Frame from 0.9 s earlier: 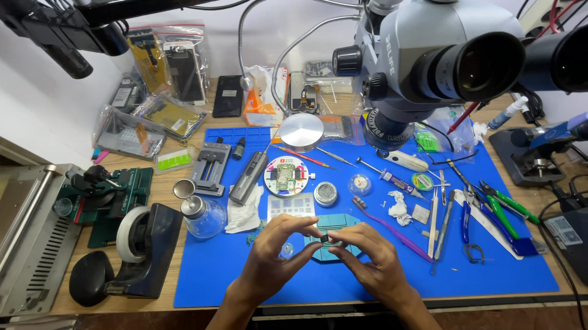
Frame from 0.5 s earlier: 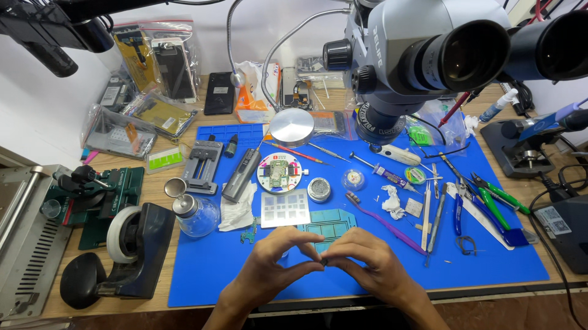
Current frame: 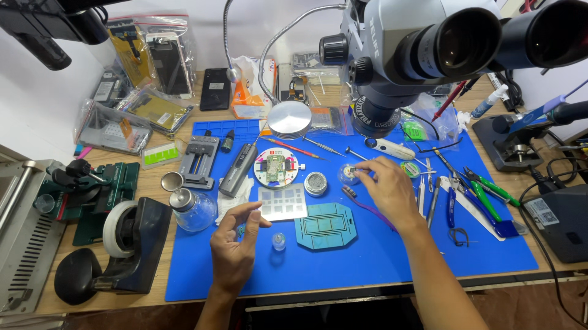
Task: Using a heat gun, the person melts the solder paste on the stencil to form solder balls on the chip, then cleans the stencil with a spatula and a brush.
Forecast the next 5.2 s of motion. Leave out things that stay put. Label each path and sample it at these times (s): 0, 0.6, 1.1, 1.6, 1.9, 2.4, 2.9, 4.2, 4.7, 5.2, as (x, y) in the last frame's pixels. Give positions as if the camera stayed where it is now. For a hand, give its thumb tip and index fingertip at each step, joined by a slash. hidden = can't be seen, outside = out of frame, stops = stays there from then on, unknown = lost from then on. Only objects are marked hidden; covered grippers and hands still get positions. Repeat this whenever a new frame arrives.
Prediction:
purple toothbrush: (375, 213) (374, 209) (404, 211) (429, 222) stops
small clear dropper bottle: (278, 242) (278, 242) (278, 242) (278, 242) (278, 242) (278, 242) (290, 237) (343, 230) (356, 221) (354, 220)
left hand: (258, 215)/(261, 204) (272, 226)/(270, 213) (257, 215)/(263, 207) (257, 217)/(262, 207) (276, 238)/(277, 228) (299, 237)/(298, 229) (297, 246)/(285, 222) (318, 233)/(321, 221) (328, 238)/(324, 234) (318, 218)/(325, 217)
right hand: (358, 173)/(354, 168) (375, 213)/(376, 209) (402, 219)/(401, 209) (336, 208)/(341, 194) (348, 197)/(346, 200) (330, 231)/(333, 226) (337, 253)/(334, 231) (357, 230)/(342, 219) (365, 227)/(359, 210) (363, 227)/(356, 210)

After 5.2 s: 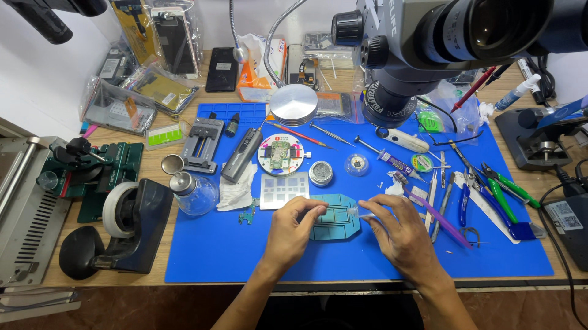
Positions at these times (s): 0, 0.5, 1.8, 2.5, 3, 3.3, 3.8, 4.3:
small clear dropper bottle: (359, 212) (352, 212) (349, 217) (364, 209) (373, 211) stops
left hand: (322, 208)/(329, 207) (322, 213)/(333, 208) (324, 234)/(322, 208) (331, 227)/(324, 215) (331, 210)/(336, 209) (333, 213)/(329, 211) (339, 223)/(340, 225) (331, 220)/(336, 217)
right hand: (368, 219)/(362, 201) (362, 216)/(353, 200) (364, 217)/(345, 204) (368, 215)/(364, 197) (372, 224)/(376, 204) (372, 226)/(378, 205) (352, 224)/(349, 212) (341, 224)/(340, 228)

